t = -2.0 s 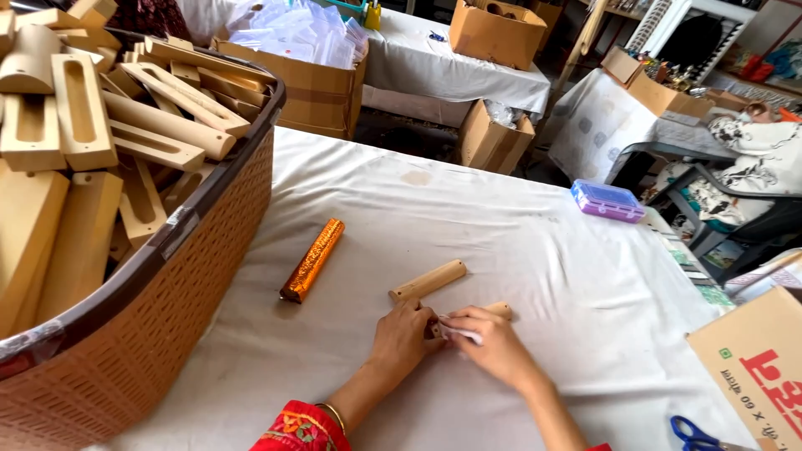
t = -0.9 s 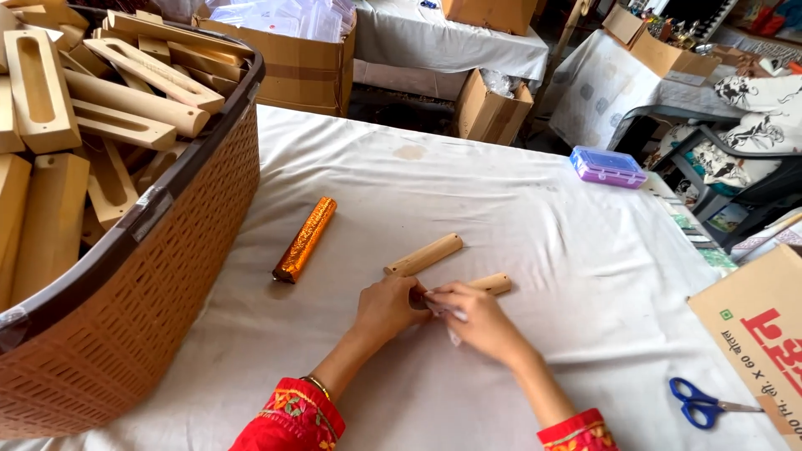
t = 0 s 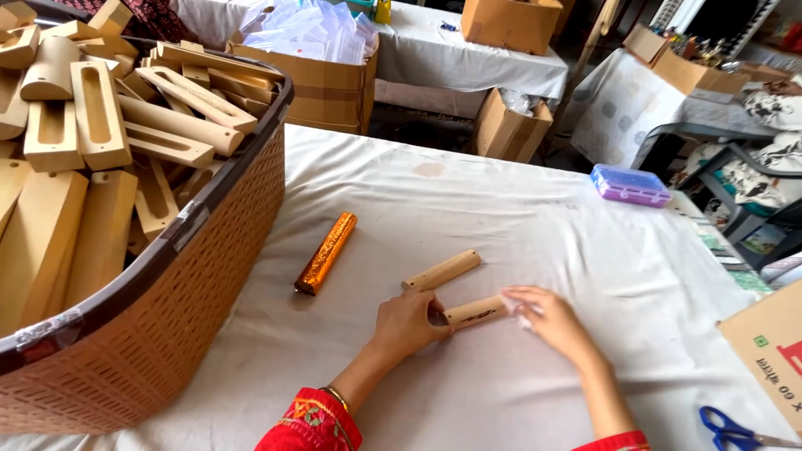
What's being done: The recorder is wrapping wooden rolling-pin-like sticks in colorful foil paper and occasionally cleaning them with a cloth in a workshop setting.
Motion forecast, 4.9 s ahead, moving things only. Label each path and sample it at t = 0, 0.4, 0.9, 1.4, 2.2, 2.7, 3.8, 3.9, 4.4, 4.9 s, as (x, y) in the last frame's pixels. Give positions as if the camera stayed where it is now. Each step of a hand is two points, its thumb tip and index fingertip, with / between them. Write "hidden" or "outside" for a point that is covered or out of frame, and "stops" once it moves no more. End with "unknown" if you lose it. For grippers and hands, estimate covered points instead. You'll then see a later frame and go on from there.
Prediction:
slotted wooden stick: (477, 312) (484, 302) (484, 302) (479, 302) (473, 305) (471, 308) (474, 299) stops
small white cloth: (518, 309) (463, 326) (462, 327) (520, 300) (506, 307) (502, 300) (508, 282) (506, 282) (499, 283) (496, 291)
left hand: (450, 333)/(436, 316) (449, 330)/(434, 311) (449, 328)/(433, 311) (462, 320)/(440, 307) (450, 323)/(440, 302) (453, 324)/(441, 302) (456, 321)/(435, 270) (456, 321)/(437, 269) (459, 322)/(438, 271) (456, 328)/(438, 278)
right hand: (511, 308)/(498, 291) (464, 322)/(451, 303) (461, 320)/(449, 302) (517, 295)/(508, 281) (501, 307)/(495, 303) (496, 311)/(491, 304) (518, 294)/(498, 281) (509, 298)/(490, 284) (500, 292)/(485, 281) (498, 298)/(486, 286)

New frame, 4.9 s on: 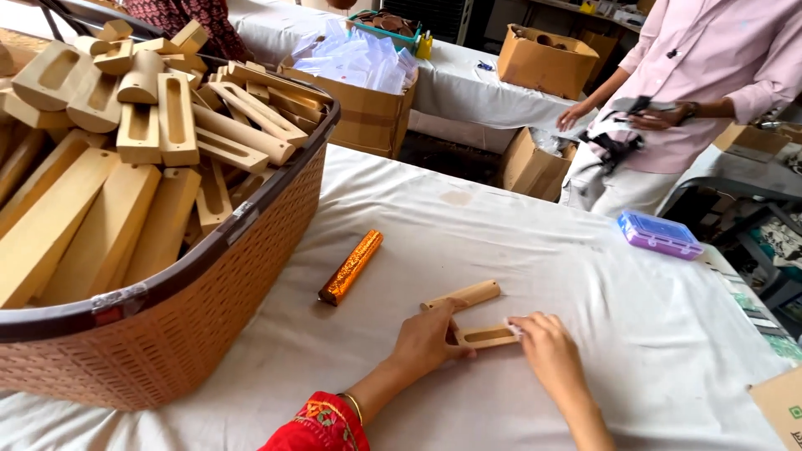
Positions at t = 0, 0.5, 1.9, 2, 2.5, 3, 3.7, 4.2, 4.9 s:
small white cloth: (519, 327) (522, 325) (471, 331) (506, 328) (479, 330) (498, 333) (512, 333) (535, 325) (495, 343)
left hand: (476, 359)/(462, 307) (480, 359)/(463, 309) (466, 353)/(457, 305) (467, 354)/(459, 304) (462, 354)/(457, 309) (462, 358)/(458, 315) (471, 362)/(466, 321) (472, 357)/(468, 333) (468, 358)/(467, 320)
right hand: (521, 335)/(509, 321) (522, 337)/(512, 328) (483, 347)/(467, 332) (511, 340)/(489, 327) (482, 346)/(471, 338) (500, 345)/(494, 338) (517, 340)/(507, 325) (541, 332)/(529, 320) (499, 348)/(489, 331)

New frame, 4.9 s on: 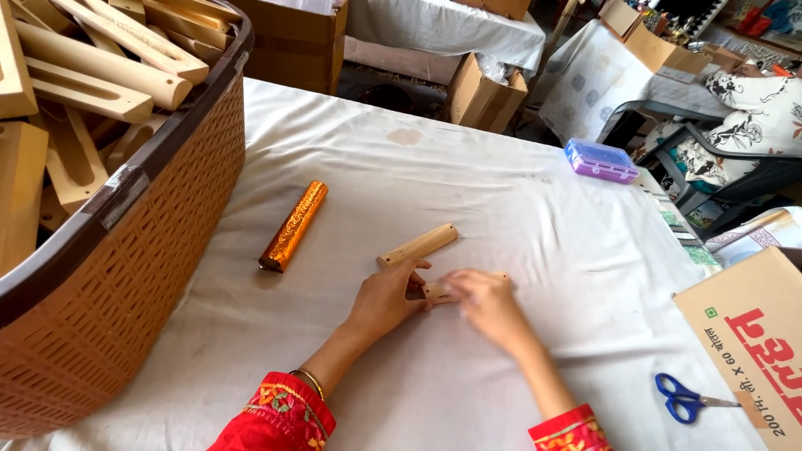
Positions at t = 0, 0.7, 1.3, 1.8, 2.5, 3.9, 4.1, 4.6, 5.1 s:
small white cloth: (455, 288) (445, 305) (449, 302) (481, 285) (448, 293) (536, 270) (537, 289) (489, 266) (477, 274)
left hand: (429, 307)/(425, 269) (430, 310)/(423, 266) (432, 310)/(425, 267) (431, 307)/(424, 265) (433, 307)/(427, 265) (431, 296)/(411, 285) (417, 294)/(417, 269) (428, 295)/(423, 280) (431, 301)/(418, 264)
right hand: (459, 293)/(448, 277) (439, 301)/(430, 282) (442, 300)/(434, 284) (476, 290)/(462, 273) (452, 292)/(438, 275) (545, 270)/(538, 262) (533, 298)/(530, 282) (485, 273)/(481, 252) (479, 277)/(476, 269)

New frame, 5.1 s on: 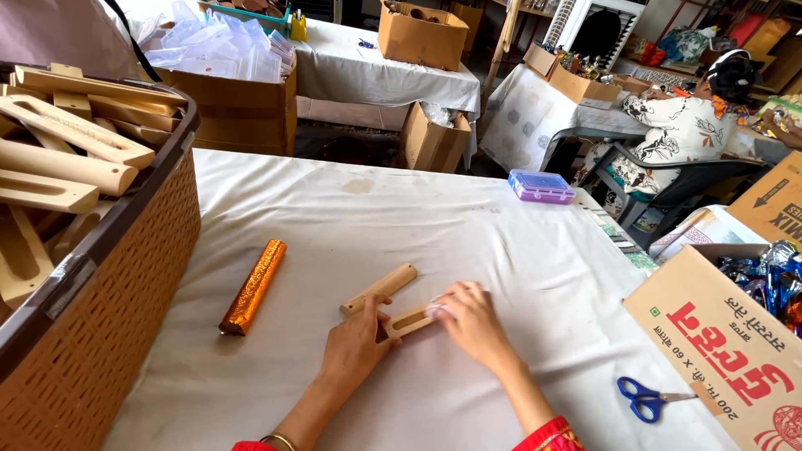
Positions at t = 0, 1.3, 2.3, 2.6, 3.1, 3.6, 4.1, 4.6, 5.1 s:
small white cloth: (440, 309) (421, 319) (432, 322) (397, 327) (402, 326) (415, 325) (418, 311) (439, 312) (453, 316)
right hand: (442, 312)/(439, 305) (434, 323)/(418, 313) (430, 326)/(422, 320) (408, 331)/(395, 321) (416, 336)/(396, 324) (420, 330)/(413, 322) (420, 319)/(412, 306) (442, 321)/(432, 310) (443, 316)/(443, 310)

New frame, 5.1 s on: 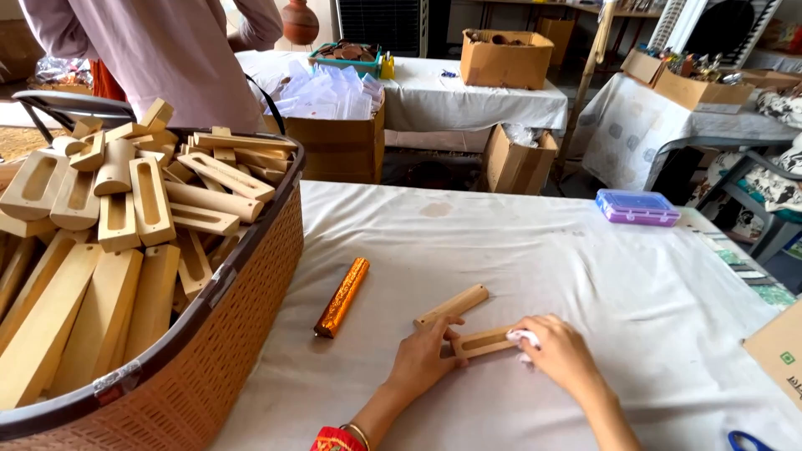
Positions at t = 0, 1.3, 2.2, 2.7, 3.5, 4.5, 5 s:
slotted wooden stick: (490, 341) (491, 348) (498, 347) (493, 348) (492, 338) (498, 334) (524, 307)
small white cloth: (524, 341) (524, 338) (482, 348) (491, 351) (488, 332) (491, 348) (561, 321)
left hand: (468, 365)/(458, 324) (468, 344)/(460, 331) (468, 366)/(459, 324) (471, 364)/(456, 334) (462, 346)/(459, 347) (468, 357)/(455, 342) (457, 330)/(445, 301)
right hand: (513, 341)/(513, 335) (499, 356)/(515, 350) (481, 359)/(469, 337) (499, 352)/(486, 336) (497, 345)/(481, 325) (482, 357)/(472, 333) (561, 328)/(555, 313)

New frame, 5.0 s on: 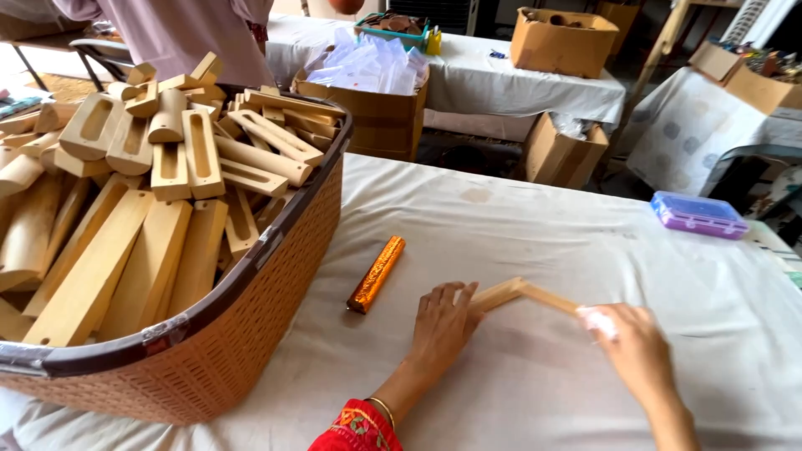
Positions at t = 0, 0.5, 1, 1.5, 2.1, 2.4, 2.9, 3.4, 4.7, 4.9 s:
slotted wooden stick: (559, 303) (597, 302) (604, 314) stops
slotted wooden stick: (485, 299) (490, 304) (530, 339) (530, 340) (530, 337) (534, 339) (534, 340) (527, 340) (516, 327) (520, 331)
small white cloth: (598, 322) (610, 311) (564, 329) (554, 334) (560, 332) (497, 346) (512, 348) (543, 336) (526, 314) (536, 325)
left hand: (486, 319)/(476, 288) (477, 325)/(467, 303) (499, 366)/(485, 300) (501, 366)/(489, 302) (499, 364)/(489, 305) (499, 362)/(488, 304) (500, 367)/(490, 306) (500, 364)/(490, 304) (485, 338)/(481, 324) (478, 333)/(487, 326)
right hand: (597, 330)/(592, 313) (601, 319)/(611, 299) (570, 342)/(551, 316) (549, 344)/(534, 323) (550, 340)/(545, 329) (501, 358)/(493, 340) (515, 352)/(506, 337) (544, 342)/(536, 329) (539, 329)/(528, 311) (544, 337)/(526, 321)

